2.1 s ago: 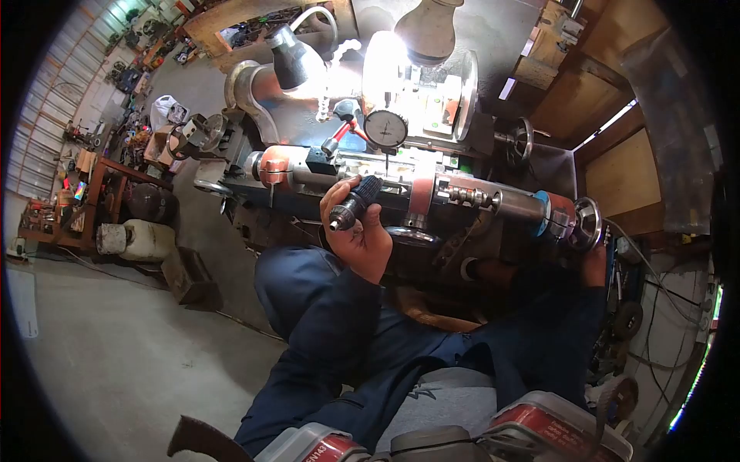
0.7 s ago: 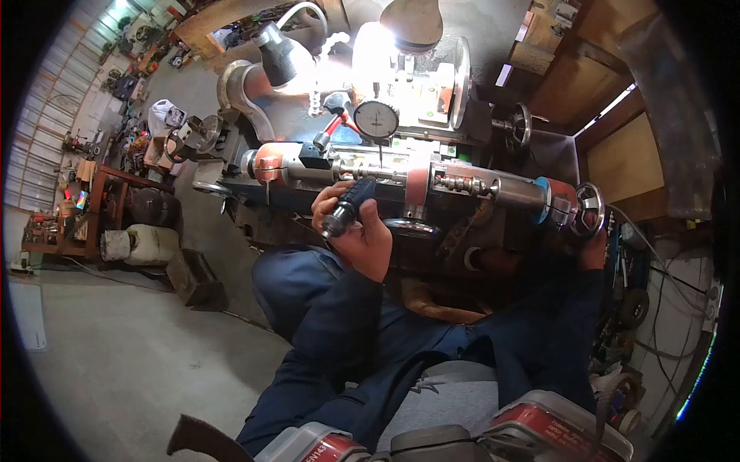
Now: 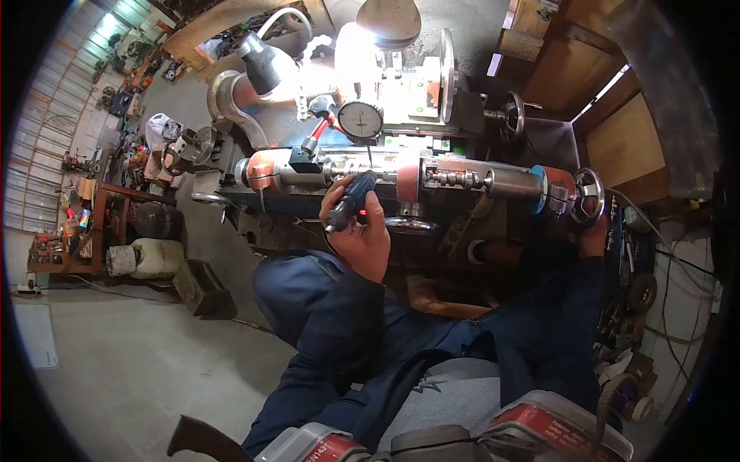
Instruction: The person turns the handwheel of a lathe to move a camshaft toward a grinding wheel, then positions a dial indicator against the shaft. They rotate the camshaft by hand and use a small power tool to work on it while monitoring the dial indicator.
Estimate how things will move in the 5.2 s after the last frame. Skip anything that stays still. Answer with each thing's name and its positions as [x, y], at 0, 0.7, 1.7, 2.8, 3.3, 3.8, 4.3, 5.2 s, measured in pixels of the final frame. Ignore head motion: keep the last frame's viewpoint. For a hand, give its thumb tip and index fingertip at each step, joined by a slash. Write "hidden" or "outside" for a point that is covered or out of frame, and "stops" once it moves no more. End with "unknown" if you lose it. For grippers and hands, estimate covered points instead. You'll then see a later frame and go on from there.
small blue and black power tool: [351, 200] [353, 224] [353, 207] [351, 204] [352, 202] [351, 199] [362, 200] [350, 230]
left hand: [372, 196]/[343, 186] [371, 211]/[339, 215] [371, 200]/[344, 190] [378, 198]/[343, 187] [378, 197]/[344, 186] [378, 193]/[345, 182] [388, 192]/[360, 183] [375, 207]/[348, 203]
right hand: [587, 202]/[577, 204] [586, 202]/[577, 202] [587, 208]/[583, 205] [589, 204]/[582, 206] [605, 171]/[598, 170] [590, 211]/[583, 208] [586, 198]/[580, 199] [586, 199]/[580, 198]

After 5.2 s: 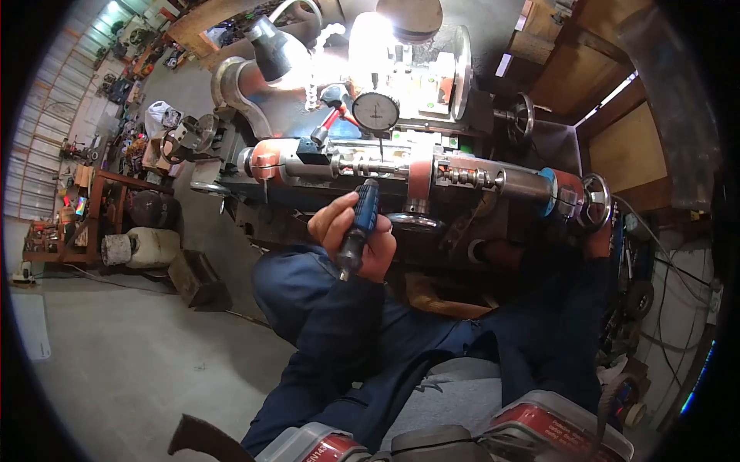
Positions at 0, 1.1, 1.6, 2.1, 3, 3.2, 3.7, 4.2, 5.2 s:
small blue and black power tool: [361, 225] [361, 209] [360, 212] [364, 209] [365, 205] [361, 205] [485, 267] [472, 285] [471, 283]
steel camshaft: [454, 176] [456, 171] [457, 172] [457, 173] [459, 175] [459, 174] [467, 174] [477, 176] [489, 180]
left hand: [387, 203]/[360, 197] [384, 197]/[356, 192] [387, 205]/[354, 197] [392, 203]/[358, 193] [394, 199]/[360, 189] [388, 200]/[352, 190] [478, 278]/[478, 259] [452, 290]/[455, 283] [449, 285]/[452, 281]
right hand: [591, 204]/[584, 203] [591, 206]/[584, 203] [618, 208]/[612, 204] [594, 196]/[588, 192] [592, 186]/[588, 186] [593, 204]/[587, 203] [609, 182]/[602, 181] [600, 187]/[596, 190] [603, 222]/[599, 224]

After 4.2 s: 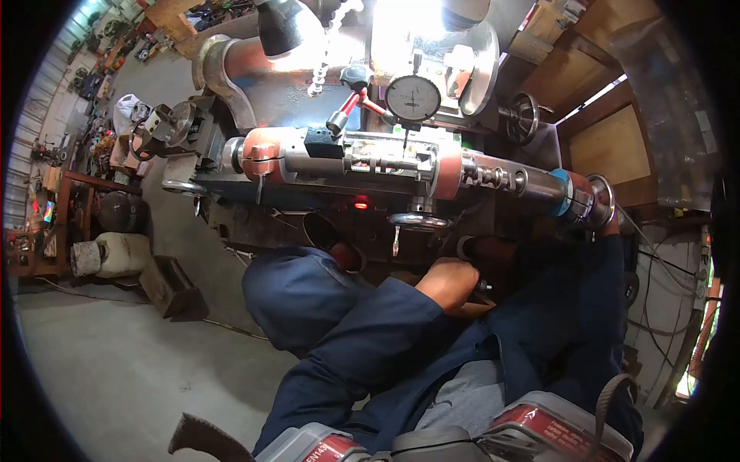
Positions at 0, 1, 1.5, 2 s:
right hand: [597, 187]/[591, 188] [599, 220]/[595, 221] [605, 214]/[601, 215] [612, 218]/[608, 221]

